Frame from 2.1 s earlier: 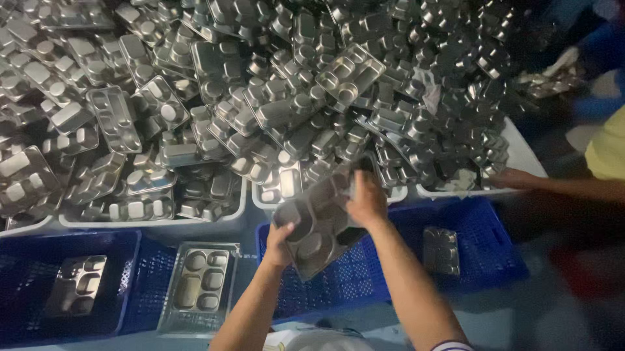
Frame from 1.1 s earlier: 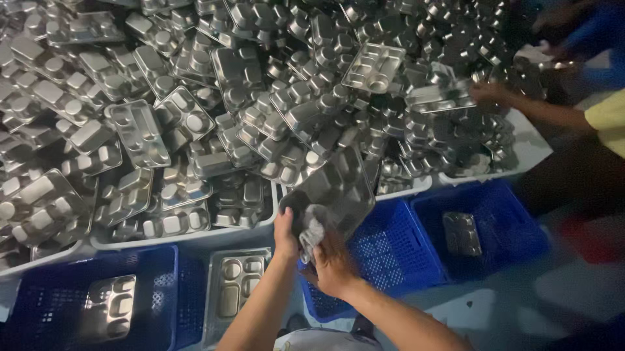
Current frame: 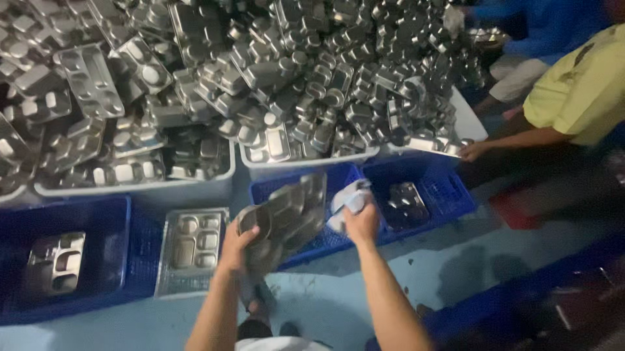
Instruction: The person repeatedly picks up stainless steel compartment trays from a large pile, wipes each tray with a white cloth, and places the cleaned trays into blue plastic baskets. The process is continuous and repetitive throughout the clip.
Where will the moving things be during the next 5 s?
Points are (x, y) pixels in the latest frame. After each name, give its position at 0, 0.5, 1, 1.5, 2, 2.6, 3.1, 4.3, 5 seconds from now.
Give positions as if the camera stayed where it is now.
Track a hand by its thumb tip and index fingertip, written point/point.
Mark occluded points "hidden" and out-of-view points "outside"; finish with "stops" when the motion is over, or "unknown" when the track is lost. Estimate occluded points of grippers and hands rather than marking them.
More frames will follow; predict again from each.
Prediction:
white cloth: (347, 203) (309, 286) (264, 332) (264, 315) (274, 259) (272, 279) (255, 223) (294, 133) (308, 127)
steel compartment tray: (283, 220) (254, 277) (220, 300) (217, 240) (217, 240) (239, 257) (221, 221) stops
steel compartment tray: (269, 73) (269, 73) (269, 73) (269, 73) (269, 73) (269, 73) (269, 73) (269, 73) (290, 68)
left hand: (258, 229)/(260, 208) (214, 256)/(178, 243) (189, 334)/(191, 328) (219, 312)/(204, 311) (258, 247)/(249, 249) (261, 294)/(252, 283) (241, 223)/(248, 220) (304, 134)/(305, 129) (261, 93)/(270, 95)
right hand: (341, 206)/(352, 192) (300, 282)/(307, 272) (249, 320)/(263, 319) (254, 306)/(265, 298) (271, 253)/(278, 246) (270, 274)/(268, 263) (263, 236)/(257, 213) (319, 141)/(311, 140) (323, 131)/(316, 124)

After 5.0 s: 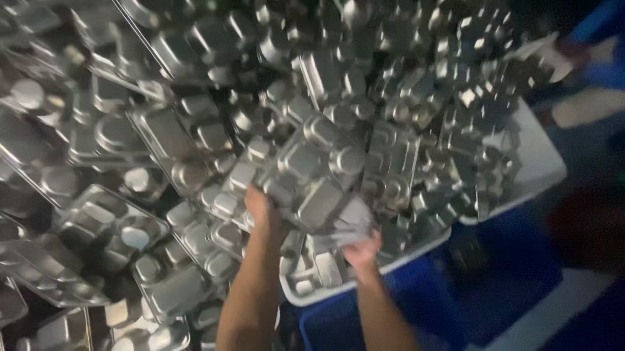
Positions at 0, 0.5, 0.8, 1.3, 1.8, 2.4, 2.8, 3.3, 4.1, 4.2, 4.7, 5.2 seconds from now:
white cloth: (347, 224) (441, 240) (437, 301) outside outside outside outside outside outside outside outside (599, 342)
steel compartment tray: (311, 171) (375, 249) outside outside outside hidden outside outside outside outside outside outside
left hand: (252, 182)/(267, 177) (287, 261)/(292, 249) outside/(414, 328) outside outside unknown
right hand: (374, 228)/(358, 215) (464, 207)/(436, 196) (463, 289)/(440, 269) outside outside outside outside outside outside outside outside outside/(586, 322)

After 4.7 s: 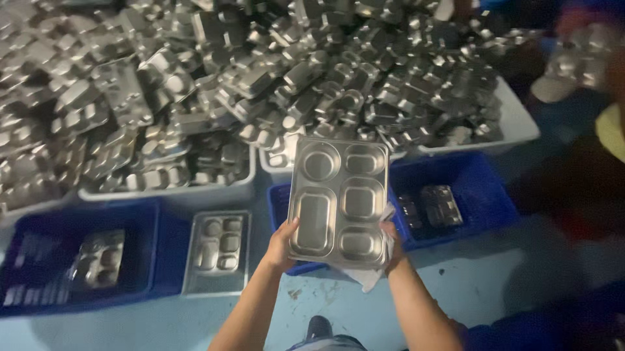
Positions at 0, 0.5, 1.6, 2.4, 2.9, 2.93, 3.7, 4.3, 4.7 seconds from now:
white cloth: (376, 263) (404, 203) (351, 234) (349, 216) (342, 204) (342, 201) (255, 199) (279, 186) (262, 291)
steel compartment tray: (339, 202) (362, 221) (334, 179) (326, 183) (274, 190) (275, 187) (251, 188) (243, 231) (246, 231)
left hand: (296, 220)/(310, 215) (311, 231)/(328, 203) (304, 186)/(307, 176) (283, 199)/(286, 189) (224, 209)/(236, 196) (224, 208)/(236, 196) (195, 211)/(203, 198) (175, 206)/(189, 205) (207, 267)/(213, 260)
right hand: (369, 224)/(355, 218) (391, 204)/(405, 196) (354, 237)/(351, 225) (374, 203)/(368, 198) (345, 185)/(350, 184) (345, 184)/(349, 185) (251, 215)/(252, 204) (276, 200)/(279, 193) (263, 257)/(273, 260)

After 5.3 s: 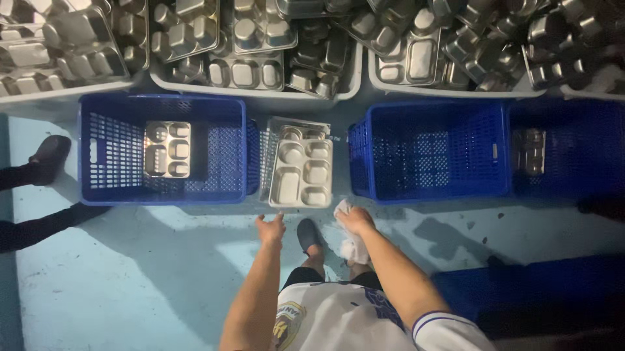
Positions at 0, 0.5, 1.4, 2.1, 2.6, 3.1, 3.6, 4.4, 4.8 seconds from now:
white cloth: (350, 234) (357, 191) (406, 65) (394, 13) (421, 34) (533, 11) (592, 8) (503, 50) (497, 85)
left hand: (283, 215)/(265, 216) (348, 187)/(342, 172) (424, 84)/(424, 75) (377, 33)/(369, 12) outside outside (500, 24)/(516, 33) (462, 9)/(477, 15) outside
right hand: (337, 213)/(350, 215) (367, 194)/(360, 184) (438, 73)/(414, 71) (410, 2)/(403, 2) (436, 16)/(427, 16) (534, 2)/outside (599, 24)/outside (494, 85)/(514, 45) (516, 82)/(508, 78)

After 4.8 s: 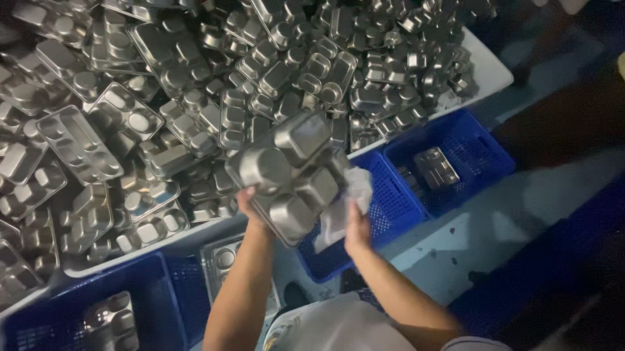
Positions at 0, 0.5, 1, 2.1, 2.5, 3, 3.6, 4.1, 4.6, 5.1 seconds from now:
white cloth: (347, 205) (381, 203) (349, 176) (369, 189) (356, 210) (346, 195) (301, 246) (294, 313) (302, 304) (281, 267)
steel compartment tray: (290, 177) (311, 192) (296, 188) (299, 207) (297, 196) (298, 175) (252, 231) (257, 304) (207, 262) (207, 262)
left hand: (252, 191)/(272, 166) (255, 214)/(282, 180) (255, 199)/(273, 182) (259, 233)/(272, 202) (263, 212)/(276, 195) (270, 188)/(241, 175) (231, 292)/(229, 283) (223, 348)/(227, 344) (231, 348)/outside (267, 271)/(273, 263)
right hand: (354, 201)/(354, 193) (372, 148)/(360, 151) (356, 190)/(359, 174) (368, 168)/(353, 168) (355, 200)/(342, 194) (330, 187)/(336, 184) (291, 256)/(290, 245) (282, 306)/(289, 300) (289, 302)/(298, 295) (293, 252)/(283, 250)

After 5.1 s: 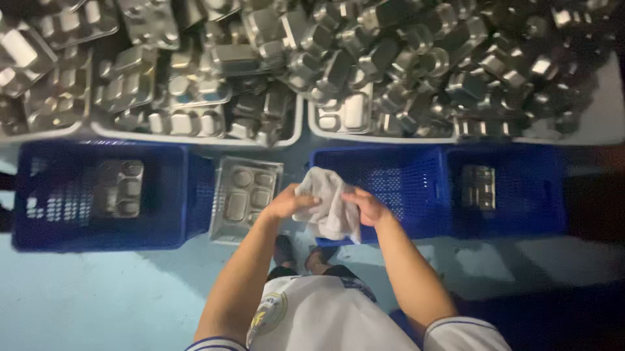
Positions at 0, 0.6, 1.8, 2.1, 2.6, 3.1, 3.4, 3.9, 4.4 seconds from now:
white cloth: (328, 204) (360, 130) (401, 80) (449, 55) (442, 37) (381, 125) (395, 146) (447, 125) (461, 128)
steel compartment tray: outside outside outside outside outside outside (517, 18) (524, 21) (488, 50)
left hand: (316, 202)/(321, 196) (362, 124)/(361, 114) outside (410, 14)/(414, 7) (388, 64)/(393, 66) (364, 45)/(369, 54) (350, 48)/(359, 61) (378, 72)/(376, 102) (367, 103)/(381, 118)
right hand: (346, 196)/(334, 189) (375, 130)/(360, 127) (399, 84)/(412, 81) (449, 68)/(449, 55) (428, 48)/(451, 42) (383, 129)/(391, 107) (424, 121)/(406, 110) (505, 108)/(484, 94) (494, 105)/(477, 98)

